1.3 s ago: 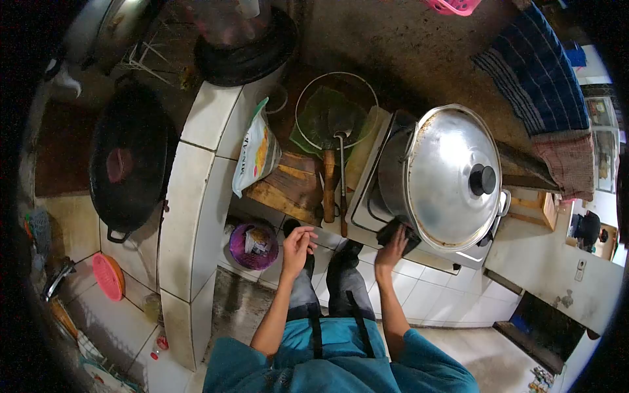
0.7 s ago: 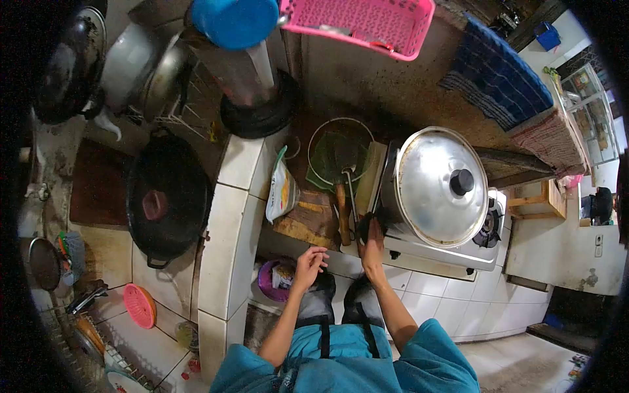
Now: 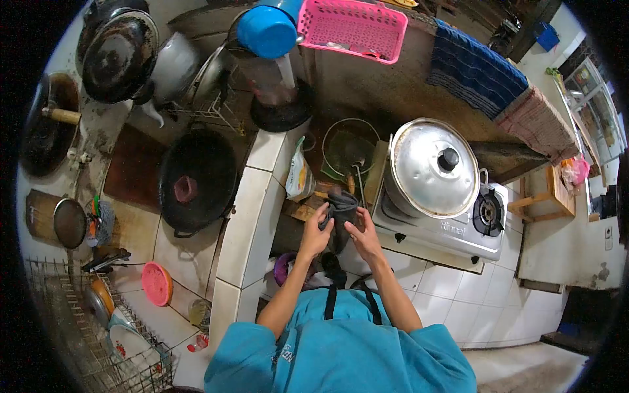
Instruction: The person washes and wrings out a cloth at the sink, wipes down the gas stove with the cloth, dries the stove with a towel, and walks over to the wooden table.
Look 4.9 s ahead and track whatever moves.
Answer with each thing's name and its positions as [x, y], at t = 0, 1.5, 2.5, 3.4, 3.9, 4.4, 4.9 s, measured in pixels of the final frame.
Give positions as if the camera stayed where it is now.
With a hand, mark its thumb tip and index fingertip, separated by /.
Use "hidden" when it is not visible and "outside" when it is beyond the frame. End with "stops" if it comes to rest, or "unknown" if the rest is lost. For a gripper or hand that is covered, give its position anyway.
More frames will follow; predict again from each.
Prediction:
dark grey cloth: [340, 210] [367, 207] [369, 207] [509, 195] [580, 197] [572, 215] [578, 226]
left hand: [334, 221]/[327, 203] [339, 180]/[346, 169] [351, 132]/[341, 129] [467, 115]/[462, 120] [463, 57]/[431, 46] [467, 54]/[455, 51] [534, 108]/[526, 104]
right hand: [345, 223]/[351, 208] [381, 231]/[380, 208] [403, 204]/[407, 195] [544, 190]/[542, 190] [579, 190]/[580, 189] [581, 209]/[579, 212] [582, 221]/[579, 225]

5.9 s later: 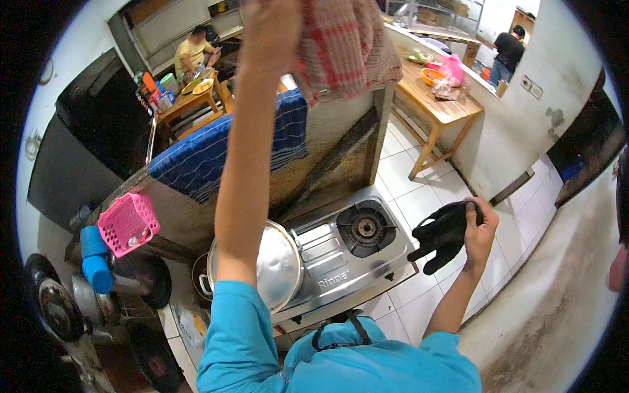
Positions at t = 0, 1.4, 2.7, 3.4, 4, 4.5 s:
dark grey cloth: [442, 234] [369, 141] [374, 119] stops
red and white checked towel: [344, 47] [344, 178] [381, 299] [362, 274] [327, 256] [357, 272]
left hand: outside [341, 90]/[330, 93] [356, 301]/[348, 299] [335, 279]/[325, 271] [318, 264]/[309, 252] [355, 291]/[350, 280]
right hand: [468, 201]/[464, 205] [436, 87]/[438, 88] [428, 266]/[425, 267] [357, 285]/[352, 271] [304, 227]/[306, 211] [357, 284]/[356, 267]

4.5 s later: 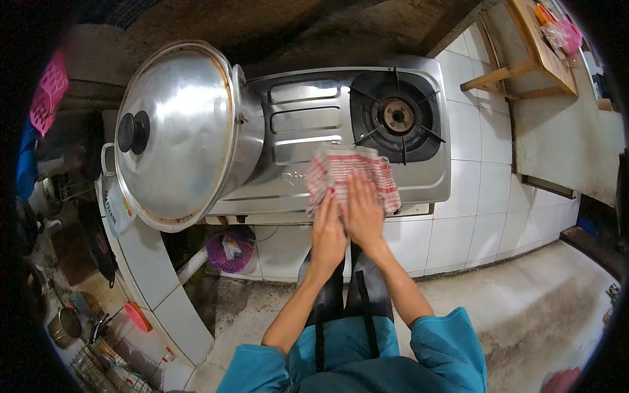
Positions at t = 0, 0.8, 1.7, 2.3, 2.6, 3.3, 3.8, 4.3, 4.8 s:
red and white checked towel: [352, 179] [380, 196] [400, 190] [427, 176] [436, 164] [441, 96] [397, 62] [346, 61] [386, 61]
left hand: [336, 218]/[335, 196] [371, 214]/[363, 181] [408, 204]/[408, 179] [446, 192]/[443, 168] [455, 168]/[448, 152] [464, 90]/[449, 76] [385, 67]/[363, 47] [294, 88]/[279, 63] [348, 71]/[351, 54]
right hand: [344, 203]/[354, 176] [392, 216]/[419, 205] [427, 193]/[439, 173] [453, 178]/[450, 156] [459, 141]/[446, 124] [447, 72]/[434, 72] [419, 59]/[411, 54] [306, 76]/[301, 67] [372, 53]/[371, 61]

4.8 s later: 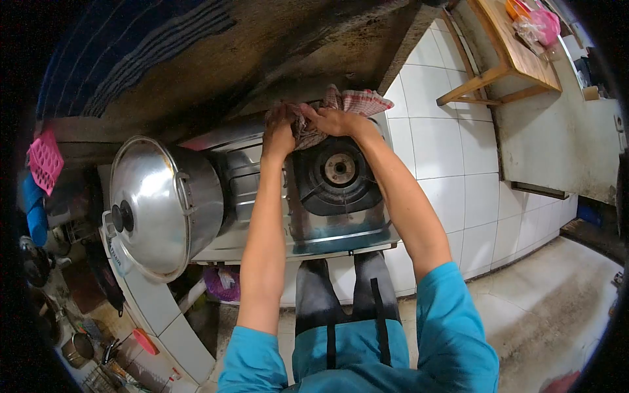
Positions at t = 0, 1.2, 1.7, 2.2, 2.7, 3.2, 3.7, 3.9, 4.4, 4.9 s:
red and white checked towel: [324, 113] [298, 118] [269, 208] [273, 195] [266, 149] [272, 203] [287, 238] [314, 242] [234, 270] [206, 265]
left hand: [289, 130]/[291, 111] [246, 137]/[246, 126] [266, 255]/[260, 235] [264, 212]/[253, 195] [246, 139]/[228, 124] [258, 214]/[246, 194] [282, 245]/[271, 224] [310, 251]/[306, 228] [203, 260]/[197, 247] [204, 270]/[197, 257]
right hand: [305, 112]/[311, 115] [269, 130]/[272, 119] [274, 259]/[273, 238] [276, 221]/[276, 199] [248, 142]/[254, 120] [260, 224]/[262, 200] [289, 252]/[289, 232] [315, 256]/[322, 239] [206, 270]/[201, 253] [215, 267]/[211, 250]

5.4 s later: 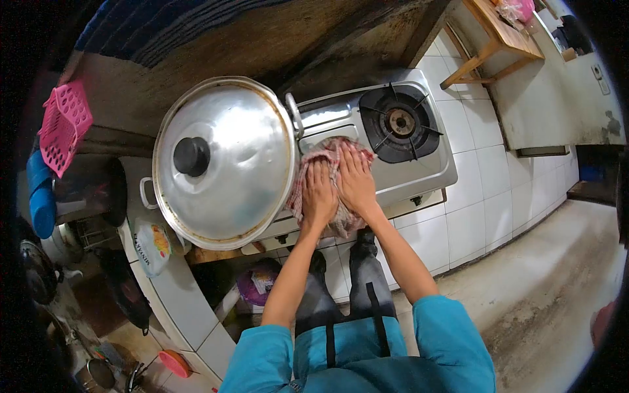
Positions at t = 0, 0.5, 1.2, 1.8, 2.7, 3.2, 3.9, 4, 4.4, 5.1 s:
red and white checked towel: [331, 185] [335, 147] [329, 194] [222, 233] [200, 217] [249, 254] [321, 142] [331, 158] [345, 178] [350, 128]
left hand: [333, 182]/[323, 161] [312, 108]/[295, 95] [329, 201]/[310, 181] [238, 236]/[233, 220] [208, 200]/[201, 182] [287, 249]/[281, 235] [341, 178]/[325, 157] [336, 186]/[324, 165] [341, 199]/[336, 190] [334, 207]/[331, 203]
right hand: [340, 174]/[343, 148] [314, 102]/[311, 83] [337, 192]/[342, 167] [236, 244]/[229, 223] [226, 233]/[223, 217] [305, 237]/[303, 220] [301, 122]/[287, 96] [284, 122]/[266, 102] [282, 117]/[265, 110] [317, 110]/[301, 105]

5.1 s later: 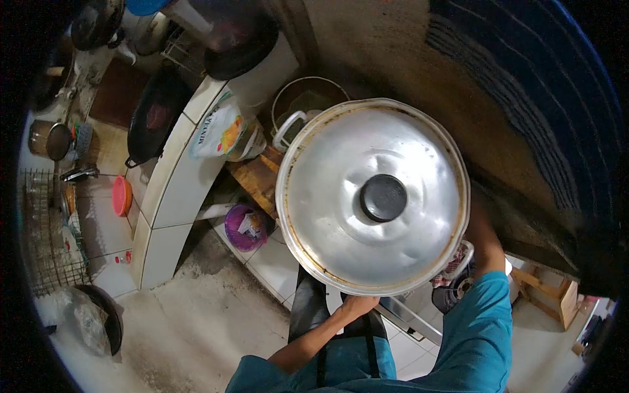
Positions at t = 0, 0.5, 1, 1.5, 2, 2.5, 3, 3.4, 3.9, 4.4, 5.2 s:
red and white checked towel: [450, 270] [426, 265] [348, 289] [314, 316] [311, 375] [561, 113] [521, 37] [526, 53] [520, 46] stops
left hand: [379, 290]/[380, 284] [415, 288]/[417, 264] [341, 286]/[353, 285] [282, 354]/[298, 331] [144, 360]/[135, 364] unknown
right hand: [449, 226]/[445, 207] [441, 265]/[447, 246] [366, 305]/[373, 296] [313, 366]/[319, 360] unknown

